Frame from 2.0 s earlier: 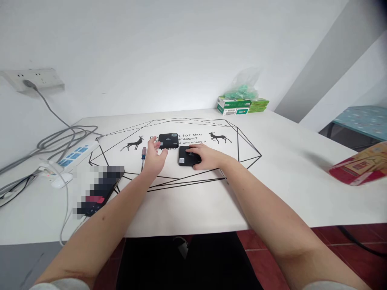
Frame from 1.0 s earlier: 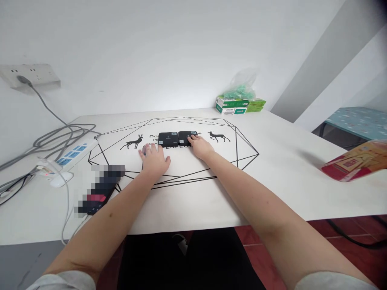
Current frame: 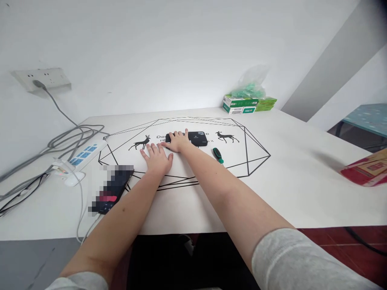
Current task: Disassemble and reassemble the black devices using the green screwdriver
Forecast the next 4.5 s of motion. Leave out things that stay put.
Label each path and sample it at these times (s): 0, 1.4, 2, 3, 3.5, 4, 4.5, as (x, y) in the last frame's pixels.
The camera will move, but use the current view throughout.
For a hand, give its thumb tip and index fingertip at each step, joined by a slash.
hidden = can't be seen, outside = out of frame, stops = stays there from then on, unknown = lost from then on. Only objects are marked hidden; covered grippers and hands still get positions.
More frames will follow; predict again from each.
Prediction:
black square device housing: (174, 139) (191, 161) (193, 167) (196, 170) stops
black device cover plate: hidden (189, 159) (192, 166) stops
green-handled screwdriver: (218, 157) (221, 162) (207, 137) (206, 144) stops
left hand: (171, 153)/(159, 144) (193, 176)/(188, 147) (198, 182)/(194, 156) (201, 184)/(197, 158) (201, 183)/(197, 159) (202, 183)/(198, 159) (199, 176)/(197, 160)
right hand: (161, 141)/(170, 133) (205, 150)/(210, 143) (202, 134)/(202, 123) (195, 140)/(195, 132) (205, 134)/(198, 132) (198, 138)/(203, 135) (207, 136)/(201, 131)

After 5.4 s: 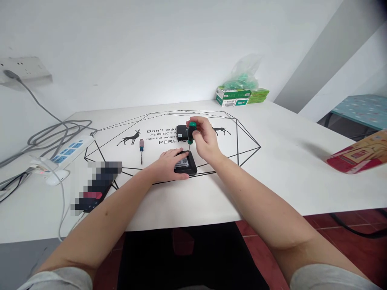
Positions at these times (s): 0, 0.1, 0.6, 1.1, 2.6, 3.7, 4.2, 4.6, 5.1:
black square device housing: (186, 164) (185, 163) (185, 164) (185, 163) (185, 164) (181, 164) (181, 164) (187, 164) (193, 167)
black device cover plate: (184, 162) (184, 162) (185, 162) (185, 162) (184, 162) (181, 162) (181, 162) (186, 161) (193, 164)
left hand: (188, 177)/(188, 154) (188, 177)/(188, 154) (188, 177)/(188, 154) (189, 177)/(188, 154) (188, 177)/(188, 154) (176, 152)/(177, 156) (156, 143)/(159, 140) (180, 183)/(179, 150) (188, 185)/(185, 152)
right hand: (193, 132)/(189, 121) (195, 131)/(187, 122) (186, 133)/(192, 125) (192, 131)/(189, 124) (182, 135)/(187, 122) (190, 127)/(200, 113) (192, 124)/(201, 113) (188, 127)/(195, 116) (183, 133)/(188, 121)

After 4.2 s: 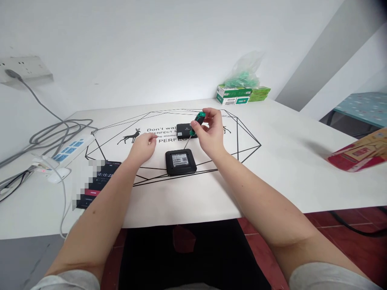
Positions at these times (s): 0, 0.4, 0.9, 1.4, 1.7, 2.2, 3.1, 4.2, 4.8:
black square device housing: (181, 163) (187, 162) (193, 165) stops
black device cover plate: (180, 160) (186, 160) (193, 163) stops
green-handled screwdriver: (195, 127) (191, 129) (187, 133) (186, 135) stops
left hand: (157, 141)/(159, 139) (180, 181)/(179, 149) (188, 183)/(185, 150) (191, 186)/(185, 149) stops
right hand: (192, 123)/(201, 111) (188, 125)/(195, 114) (183, 131)/(188, 119) (182, 135)/(182, 123) (189, 135)/(182, 124) (185, 131)/(184, 127) (182, 134)/(184, 127) (179, 135)/(186, 125) (194, 129)/(184, 124)

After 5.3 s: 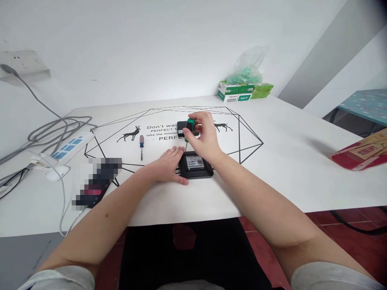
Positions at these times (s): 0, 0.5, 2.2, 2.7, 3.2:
black square device housing: (196, 165) (195, 165) hidden (188, 157) (188, 156)
black device cover plate: (195, 163) (195, 163) hidden (187, 155) (188, 154)
green-handled screwdriver: (189, 131) (192, 128) (186, 136) (181, 141) (180, 140)
left hand: (191, 184)/(186, 148) (186, 160)/(185, 153) unknown
right hand: (185, 130)/(187, 118) (189, 125)/(195, 114) (183, 133)/(184, 124) (174, 142)/(178, 130) (185, 133)/(173, 127)

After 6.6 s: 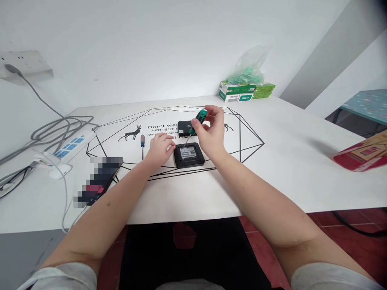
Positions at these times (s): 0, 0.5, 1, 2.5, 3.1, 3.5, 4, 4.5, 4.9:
black square device housing: (189, 155) (189, 155) (189, 155) (184, 156) (184, 156) (183, 156) (181, 156) (180, 152) (186, 154)
black device cover plate: (188, 153) (188, 153) (188, 153) (184, 153) (184, 153) (184, 153) (182, 154) (182, 150) (187, 134)
green-handled screwdriver: (197, 124) (201, 124) hidden (217, 138) stops
small red and blue screwdriver: (143, 144) (146, 142) (149, 140) (152, 135) (157, 140) (159, 142) (144, 155) (144, 146) (144, 146)
left hand: (173, 146)/(174, 149) (150, 139)/(148, 134) (150, 132)/(144, 129) (160, 135)/(146, 124) (163, 139)/(151, 129) (166, 143)/(156, 130) (150, 144)/(146, 135) (181, 170)/(178, 136) (180, 164)/(179, 141)
right hand: (193, 121)/(203, 108) (198, 120)/(204, 109) (210, 139)/(210, 135) (185, 171)/(175, 147) (191, 168)/(174, 147) (191, 168)/(174, 148) (179, 168)/(168, 147) (178, 164)/(173, 147) (183, 141)/(177, 127)

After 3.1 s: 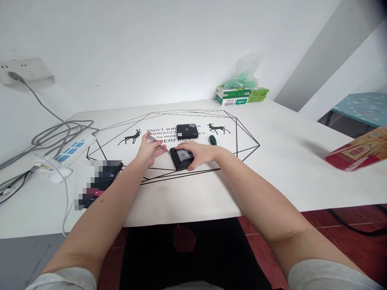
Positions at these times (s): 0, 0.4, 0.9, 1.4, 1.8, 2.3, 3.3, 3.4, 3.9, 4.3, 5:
black square device housing: (183, 159) (182, 158) (180, 159) (180, 154) (185, 157) (177, 151) (179, 154) (179, 154) (179, 155) (179, 155) (177, 149)
black device cover plate: (183, 155) (183, 156) (181, 156) (181, 153) (185, 137) (182, 167) (181, 173) stops
small red and blue screwdriver: (157, 143) (159, 145) (144, 158) (144, 149) stops
green circuit board: hidden hidden hidden hidden (184, 154) (177, 149) (179, 153) (179, 153) (179, 149) (183, 146) (200, 146)
left hand: (162, 142)/(150, 132) (165, 145)/(155, 133) (150, 147)/(145, 138) (180, 172)/(177, 139) (180, 167)/(178, 144) (172, 161)/(171, 148) (173, 159)/(171, 144) (173, 159)/(171, 141) (166, 148)/(170, 146) (167, 146)/(175, 140) (172, 155)/(166, 159)
right hand: (190, 170)/(174, 150) (190, 170)/(173, 151) (178, 170)/(168, 150) (177, 167)/(172, 150) (182, 144)/(176, 130) (194, 176)/(191, 160) (172, 153)/(169, 153) (172, 152)/(169, 152) (170, 147)/(169, 148) (186, 139)/(191, 137) (204, 136)/(204, 134)

